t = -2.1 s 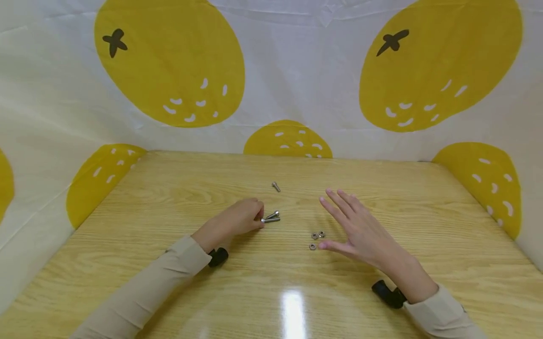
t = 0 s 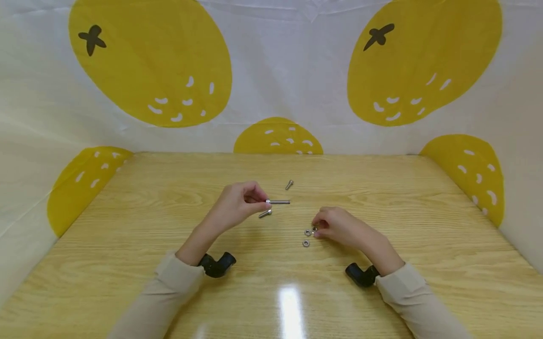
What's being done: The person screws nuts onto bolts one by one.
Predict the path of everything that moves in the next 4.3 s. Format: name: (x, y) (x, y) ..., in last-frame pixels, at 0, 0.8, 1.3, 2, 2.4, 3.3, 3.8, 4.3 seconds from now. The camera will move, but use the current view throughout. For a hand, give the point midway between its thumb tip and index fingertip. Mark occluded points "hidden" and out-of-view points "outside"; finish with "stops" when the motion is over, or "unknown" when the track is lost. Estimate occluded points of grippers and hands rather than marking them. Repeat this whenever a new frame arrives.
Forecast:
long silver bolt: (278, 202) (279, 203) (280, 200) (287, 193) (292, 194) (294, 196) stops
silver hex nut: (315, 230) (315, 230) (314, 221) (312, 191) (310, 193) (308, 196) stops
left hand: (267, 206) (269, 206) (269, 204) (276, 198) (281, 198) stops
right hand: (313, 233) (314, 232) (313, 223) (314, 197) (311, 198) (308, 201) (309, 206) (309, 199)

